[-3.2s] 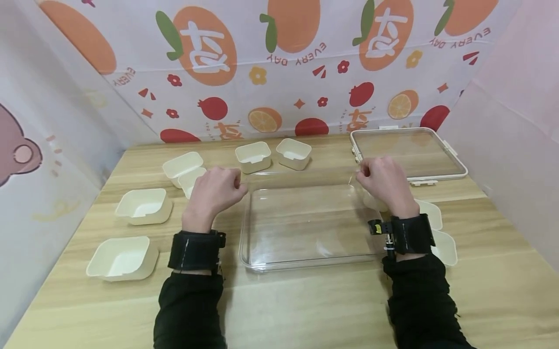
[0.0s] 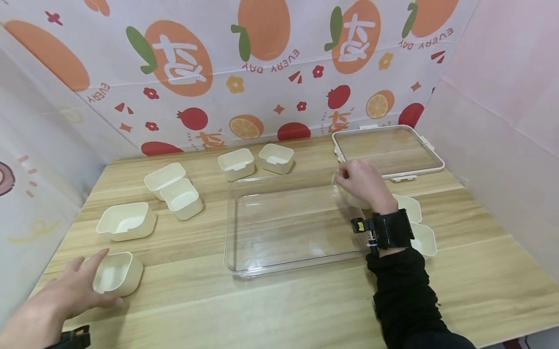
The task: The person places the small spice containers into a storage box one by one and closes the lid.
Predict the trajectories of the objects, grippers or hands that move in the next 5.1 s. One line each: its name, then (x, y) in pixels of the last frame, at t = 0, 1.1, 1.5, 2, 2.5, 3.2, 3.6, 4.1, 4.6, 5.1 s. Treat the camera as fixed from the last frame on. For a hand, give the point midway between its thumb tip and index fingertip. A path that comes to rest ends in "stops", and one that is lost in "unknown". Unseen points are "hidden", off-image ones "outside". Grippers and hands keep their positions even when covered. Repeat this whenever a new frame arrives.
small cream spice container: (116, 274) (119, 271) (119, 271) (117, 253) (141, 221) (191, 202) (221, 196) (237, 190) (252, 188) (257, 191)
left hand: (97, 272) (101, 261) (104, 262) (105, 249) (133, 217) (183, 196) (210, 192) (229, 188) (246, 187) (248, 190)

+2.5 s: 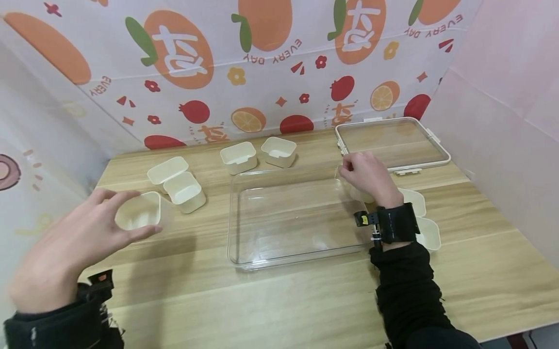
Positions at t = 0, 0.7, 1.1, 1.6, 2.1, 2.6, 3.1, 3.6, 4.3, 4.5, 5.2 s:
small cream spice container: (140, 213) (188, 193) (219, 188) (237, 182) (254, 181) (258, 184) (259, 185) (258, 186) (258, 189) stops
left hand: (134, 210) (183, 190) (211, 185) (230, 182) (247, 181) (250, 184) (249, 182) (248, 180) (248, 185) (247, 187) (249, 193)

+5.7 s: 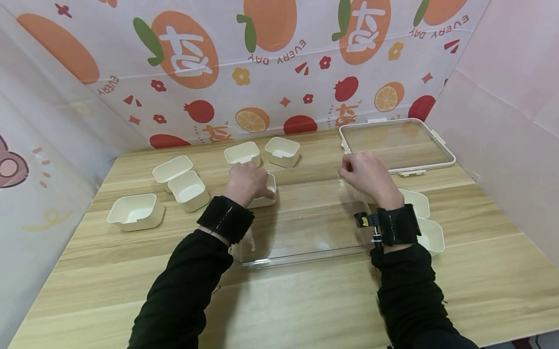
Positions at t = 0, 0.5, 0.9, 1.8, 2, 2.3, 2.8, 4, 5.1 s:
small cream spice container: (263, 190) (260, 189) (260, 189) (252, 188) stops
small cream spice container: (135, 211) (135, 211) (135, 211) (135, 211) (135, 211) (135, 211) (135, 211) (138, 212) (140, 183)
left hand: (252, 192) (249, 191) (252, 185) (221, 174) (214, 177) (208, 179) (176, 174) (132, 200) (134, 175)
right hand: (330, 173) (329, 172) (329, 172) (336, 180) stops

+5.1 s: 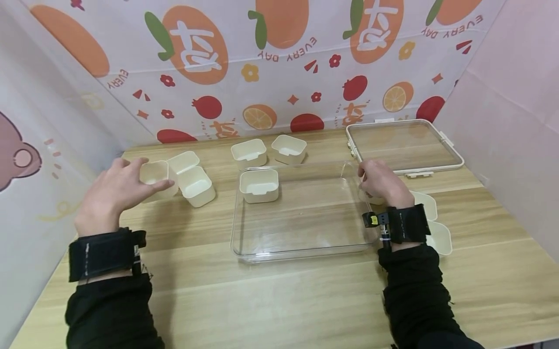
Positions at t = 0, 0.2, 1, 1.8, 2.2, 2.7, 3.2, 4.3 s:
small cream spice container: (154, 178) (158, 171) (203, 158) (240, 151) (260, 150) (282, 156) (297, 164) (302, 175)
left hand: (143, 170) (150, 165) (195, 155) (233, 149) (253, 150) (273, 155) (286, 162) (298, 170)

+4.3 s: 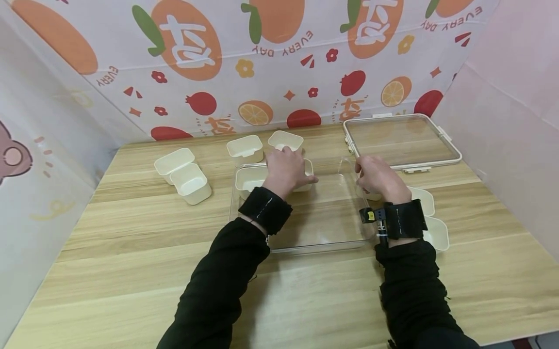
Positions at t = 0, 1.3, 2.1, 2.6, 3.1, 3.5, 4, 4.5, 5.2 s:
left hand: (295, 168) (291, 174) (276, 152) (236, 145) (203, 151) (188, 170) (185, 179) stops

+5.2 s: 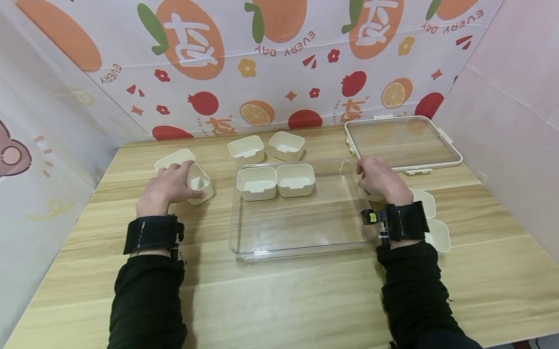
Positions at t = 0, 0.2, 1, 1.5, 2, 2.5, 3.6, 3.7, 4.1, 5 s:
small cream spice container: (197, 184) (200, 185) (200, 184) (206, 186) (207, 189) (210, 174) (299, 143) (306, 144) (325, 146) (347, 158)
left hand: (183, 178) (185, 178) (185, 177) (190, 179) (194, 182) (198, 167) (284, 137) (291, 138) (312, 142) (332, 155)

